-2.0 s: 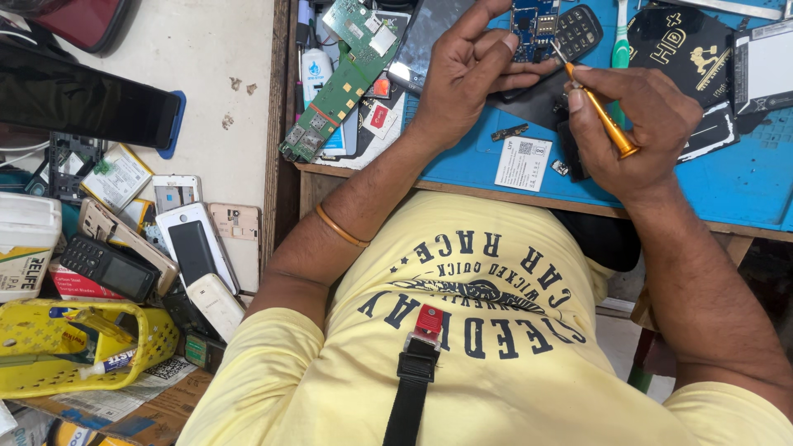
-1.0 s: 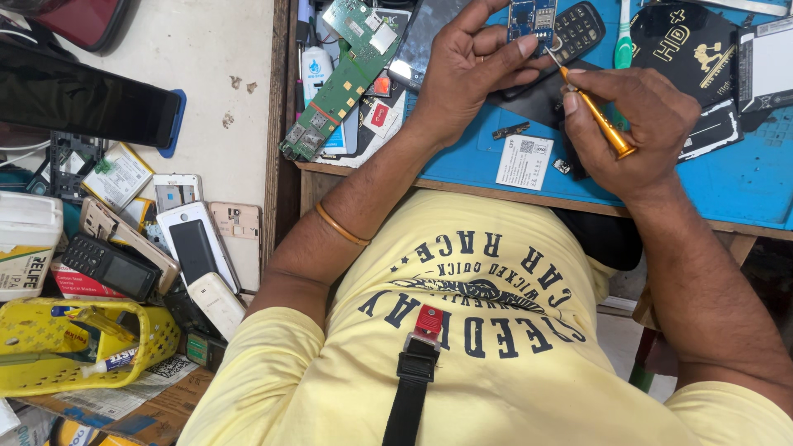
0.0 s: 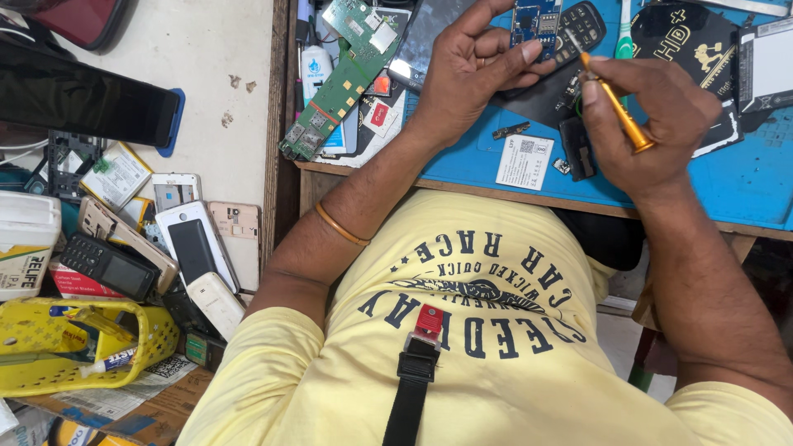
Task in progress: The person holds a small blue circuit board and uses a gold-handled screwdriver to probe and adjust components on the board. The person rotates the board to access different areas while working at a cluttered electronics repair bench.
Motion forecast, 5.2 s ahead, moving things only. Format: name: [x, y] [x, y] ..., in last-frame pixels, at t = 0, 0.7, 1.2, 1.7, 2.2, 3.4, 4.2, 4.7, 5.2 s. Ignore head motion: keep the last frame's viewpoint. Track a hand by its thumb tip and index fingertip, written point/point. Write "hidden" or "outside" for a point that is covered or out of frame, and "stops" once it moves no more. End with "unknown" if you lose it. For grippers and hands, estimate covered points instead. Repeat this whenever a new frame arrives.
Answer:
small blue circuit board: [537, 11] [549, 17] [553, 32] [592, 60] [591, 42] [595, 20] [581, 17] [572, 6] [567, 14]
gold-handled screwdriver: [607, 90] [608, 88] [645, 74] [681, 25] [661, 57] [635, 78] [627, 69] [619, 73] [627, 61]
left hand: [525, 49]/outside [528, 57]/[533, 3] [529, 53]/[545, 15] [549, 84]/[570, 65] [556, 85]/[573, 65] [548, 58]/[560, 47] [557, 53]/[552, 56] [547, 38]/[540, 50] [553, 50]/[536, 58]
right hand: [596, 82]/[597, 70] [595, 80]/[599, 65] [616, 66]/[613, 45] [633, 45]/outside [636, 52]/[625, 46] [610, 67]/[596, 76] [602, 63]/[593, 65] [574, 84]/[586, 66] [577, 77]/[601, 58]

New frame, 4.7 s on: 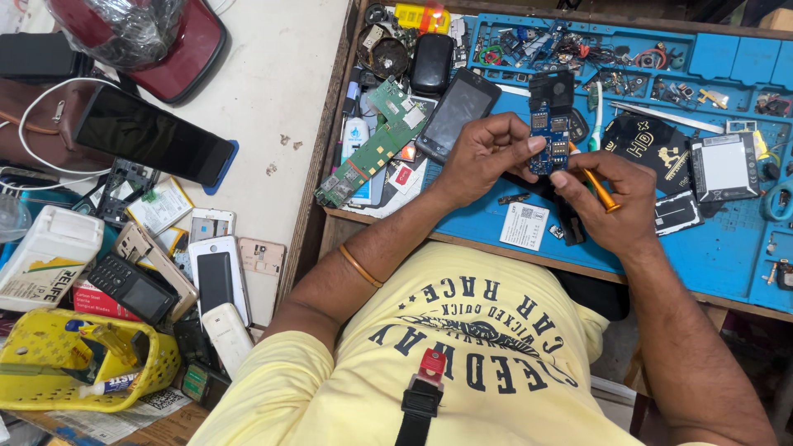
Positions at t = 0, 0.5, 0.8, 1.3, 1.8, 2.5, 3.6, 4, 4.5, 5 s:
small blue circuit board: [551, 124] [548, 128] [541, 133] [536, 145] [539, 141] [520, 106] [553, 133] [548, 133] [546, 131] [545, 126]
gold-handled screwdriver: [587, 172] [593, 164] [592, 166] [593, 170] [588, 174] [599, 199] [585, 176] [588, 173] [570, 182] [554, 190]
left hand: [534, 142]/[529, 151] [538, 151]/[526, 156] [541, 157]/[548, 143] [544, 177]/[559, 146] [546, 174]/[561, 133] [488, 99]/[548, 113] [522, 128]/[536, 175] [518, 128]/[537, 170] [514, 125]/[555, 160] [513, 125]/[559, 150]
right hand: [555, 177]/[563, 165] [557, 172]/[574, 160] [559, 170]/[574, 162] [567, 165]/[574, 167] [564, 168]/[569, 167] [594, 182]/[578, 166] [579, 181]/[585, 161] [579, 176]/[584, 159] [561, 186]/[563, 171] [547, 193]/[548, 180]

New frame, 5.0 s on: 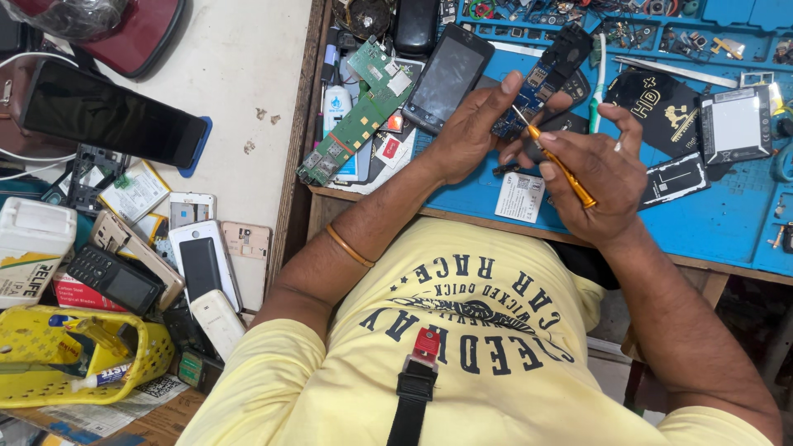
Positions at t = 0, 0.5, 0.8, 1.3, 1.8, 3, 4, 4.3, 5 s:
small blue circuit board: [543, 83] [538, 70] [528, 51] [535, 54] [535, 57] [514, 49] [540, 74] [526, 62] [530, 63]
gold-handled screwdriver: [553, 156] [546, 158] [530, 170] [544, 158] [543, 160] [579, 142] [581, 144] [592, 138] [550, 156]
left hand: [507, 84]/[558, 110] [501, 69]/[556, 88] [494, 60]/[549, 67] [505, 70]/[550, 68] [503, 67]/[553, 73] [479, 51]/[540, 55] [510, 79]/[551, 98] [489, 63]/[539, 83] [492, 67]/[544, 83]
right hand: [544, 160]/[546, 145] [538, 161]/[537, 142] [524, 173]/[522, 156] [536, 164]/[537, 144] [534, 166]/[535, 147] [565, 141]/[575, 125] [570, 142]/[569, 131] [578, 136]/[580, 127] [541, 157]/[540, 143]

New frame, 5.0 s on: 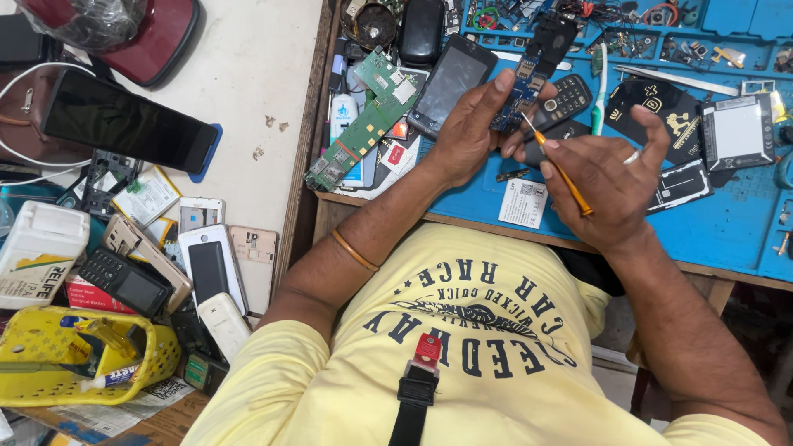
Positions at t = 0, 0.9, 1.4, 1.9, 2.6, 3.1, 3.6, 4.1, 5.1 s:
small blue circuit board: [534, 73] [540, 87] [542, 90] [544, 97] [543, 106] [547, 135] [543, 121] [530, 102] [537, 100]
gold-handled screwdriver: [555, 164] [576, 162] [577, 169] [575, 169] [579, 169] [595, 159] [610, 155] [603, 145] [604, 149]
left hand: [497, 78]/[548, 93] [506, 91]/[550, 111] [509, 94]/[550, 111] [508, 102]/[549, 124] [509, 103]/[548, 129] [532, 115]/[539, 158] [519, 102]/[541, 141] [507, 91]/[540, 116] [509, 92]/[544, 119]
right hand: [546, 165]/[545, 151] [564, 156]/[567, 151] [564, 164]/[564, 163] [566, 167]/[565, 160] [571, 164]/[565, 155] [591, 155]/[582, 156] [611, 151]/[599, 152] [599, 143]/[593, 128] [593, 147]/[594, 132]

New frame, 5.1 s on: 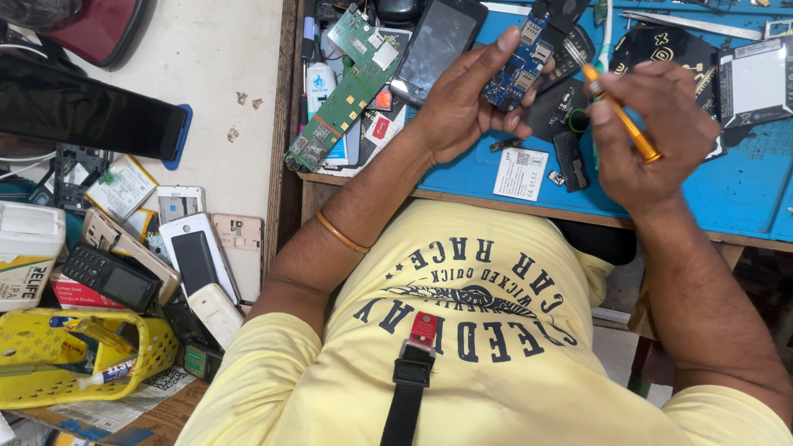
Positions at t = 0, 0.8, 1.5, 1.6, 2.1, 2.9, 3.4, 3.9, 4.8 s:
small blue circuit board: [534, 47] [535, 54] [540, 59] [547, 64] [569, 94] [576, 52] [571, 62] [567, 62] [571, 76]
gold-handled screwdriver: [612, 103] [603, 103] [646, 73] [661, 66] [620, 80] [606, 95] [603, 96] [607, 94] [614, 76]
left hand: [501, 39]/[544, 68] [504, 42]/[545, 72] [513, 57]/[552, 49] [525, 65]/[558, 53] [551, 109]/[559, 108] [545, 63]/[558, 57] [541, 71]/[549, 70] [546, 78]/[548, 74] [552, 100]/[546, 99]
right hand: [599, 101]/[601, 83] [593, 106]/[596, 88] [632, 89]/[620, 64] [628, 79]/[631, 51] [590, 86]/[595, 89] [585, 98]/[574, 92] [583, 93]/[570, 98] [588, 86]/[574, 93] [583, 81]/[586, 82]

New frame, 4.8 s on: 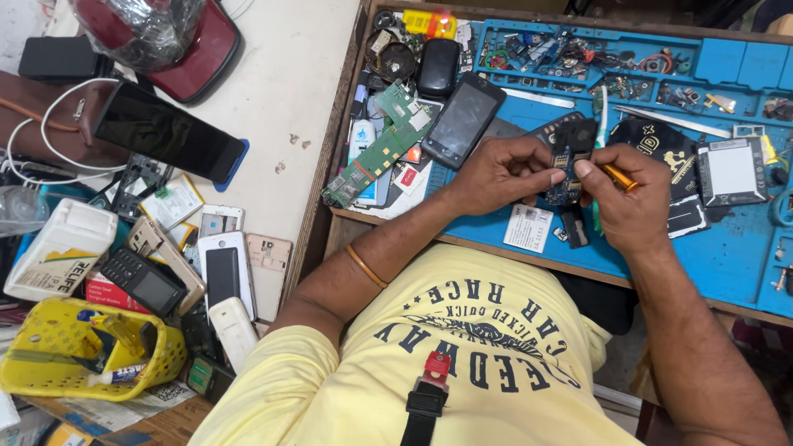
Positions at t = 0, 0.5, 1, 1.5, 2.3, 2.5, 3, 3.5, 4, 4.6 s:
small blue circuit board: [570, 161] [544, 119] [540, 125] [541, 129] [539, 131] [537, 129] [539, 130] [539, 130] [543, 136] [543, 139]
gold-handled screwdriver: [605, 165] [617, 149] [580, 176] [575, 176] [573, 174] [575, 177] [574, 176] [565, 179] [576, 176] [583, 186]
left hand: [555, 177]/[550, 176] [530, 135]/[533, 134] [529, 141]/[531, 138] [528, 145]/[531, 142] [527, 146]/[529, 145] [524, 142]/[523, 144] [525, 146]/[527, 145] stops
right hand: [579, 166]/[582, 167] [606, 159]/[596, 140] [576, 181]/[570, 157] [572, 182]/[566, 157] [571, 178]/[564, 161] [574, 181]/[568, 163] [573, 182]/[567, 162] [562, 190]/[557, 165] [572, 183]/[568, 162] [579, 186]/[572, 176]

